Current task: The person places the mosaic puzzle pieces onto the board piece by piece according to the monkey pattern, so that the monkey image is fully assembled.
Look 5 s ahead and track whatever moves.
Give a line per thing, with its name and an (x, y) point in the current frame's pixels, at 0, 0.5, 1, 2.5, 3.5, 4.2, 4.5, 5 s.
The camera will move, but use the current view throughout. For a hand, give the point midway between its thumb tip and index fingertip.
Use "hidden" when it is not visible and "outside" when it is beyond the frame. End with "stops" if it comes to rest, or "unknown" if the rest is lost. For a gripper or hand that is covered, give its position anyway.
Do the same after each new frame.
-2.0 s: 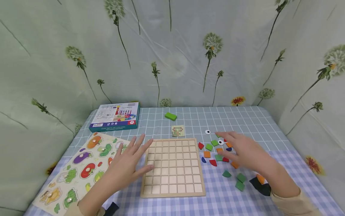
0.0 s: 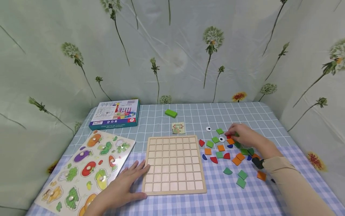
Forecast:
red quarter-circle tile: (229, 136) (228, 133) (229, 134) (196, 140) (187, 145) stops
right hand: (227, 138) (226, 136) (227, 136) (193, 143) (184, 148) (183, 147) (182, 148) (185, 145)

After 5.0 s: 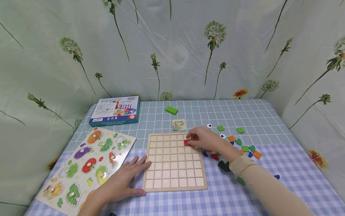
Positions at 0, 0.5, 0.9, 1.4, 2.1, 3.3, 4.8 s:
light green square tile: (217, 136) (217, 136) (217, 136) (217, 136) (216, 136) (192, 139) (180, 142)
right hand: (186, 142) (202, 135) (216, 128) (217, 133) (214, 138) (189, 141) (177, 145)

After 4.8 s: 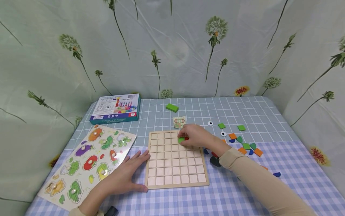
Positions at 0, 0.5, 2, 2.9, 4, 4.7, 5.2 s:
light green square tile: (241, 128) (241, 128) hidden (241, 128) (239, 127) (225, 124) (208, 126)
right hand: (178, 143) (178, 142) (233, 126) (240, 128) (238, 129) (225, 125) (207, 128)

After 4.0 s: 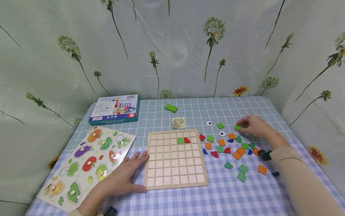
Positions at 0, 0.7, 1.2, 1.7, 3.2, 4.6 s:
light green square tile: (237, 127) (224, 124) (207, 126) (191, 131) (174, 141) (174, 141)
right hand: (237, 129) (223, 125) (206, 128) (189, 133) (171, 143) (216, 132)

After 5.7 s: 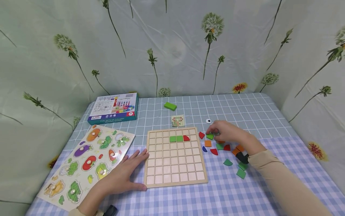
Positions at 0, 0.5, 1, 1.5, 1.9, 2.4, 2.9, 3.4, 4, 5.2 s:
light green square tile: (210, 136) (209, 135) (190, 132) (169, 138) (166, 139) stops
right hand: (210, 138) (208, 138) (188, 135) (169, 138) (165, 140) (164, 141) (164, 141) (184, 135) (215, 140) (227, 151)

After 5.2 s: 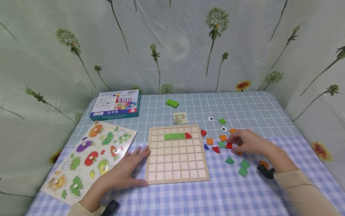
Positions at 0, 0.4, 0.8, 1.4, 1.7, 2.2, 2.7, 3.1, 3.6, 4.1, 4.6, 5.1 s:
red quarter-circle tile: (229, 146) (229, 146) (229, 145) (223, 139) (212, 136) (186, 133) (164, 135) stops
right hand: (229, 149) (229, 149) (228, 148) (222, 142) (212, 139) (185, 136) (163, 137) (160, 138) (160, 139) (162, 135) (183, 122) (200, 124)

